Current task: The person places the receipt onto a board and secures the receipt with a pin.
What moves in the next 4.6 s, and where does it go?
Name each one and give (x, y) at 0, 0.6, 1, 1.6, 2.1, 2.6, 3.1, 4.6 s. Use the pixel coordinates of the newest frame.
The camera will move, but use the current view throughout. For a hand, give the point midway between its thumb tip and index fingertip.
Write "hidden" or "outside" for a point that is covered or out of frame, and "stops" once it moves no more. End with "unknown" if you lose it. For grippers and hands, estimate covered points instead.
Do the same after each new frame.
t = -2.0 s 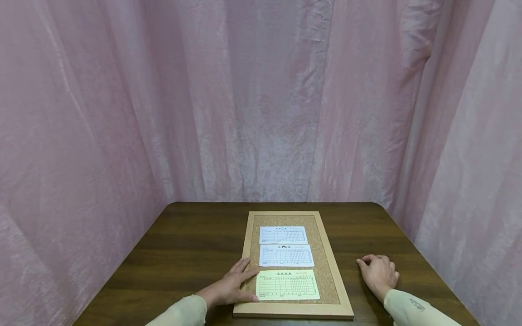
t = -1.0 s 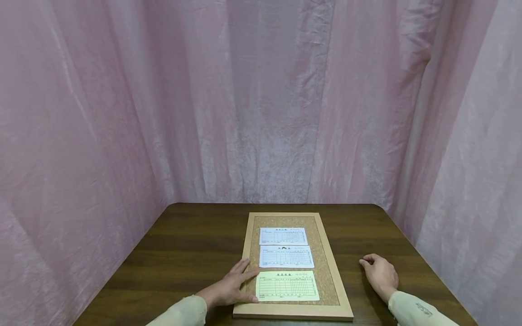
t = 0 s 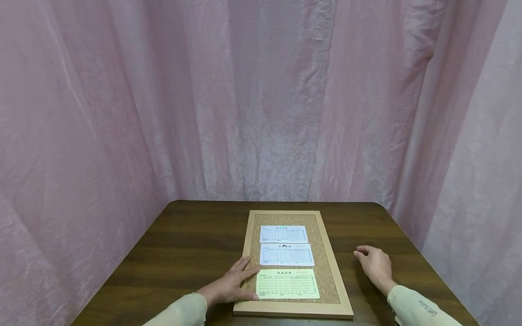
purple push pin: hidden (343, 246) (331, 245) (315, 251) (306, 256) (295, 261) (288, 265) (283, 269)
right hand: (353, 250) (339, 242) (326, 244) (310, 251) (301, 256) (290, 263) (284, 267) (279, 271)

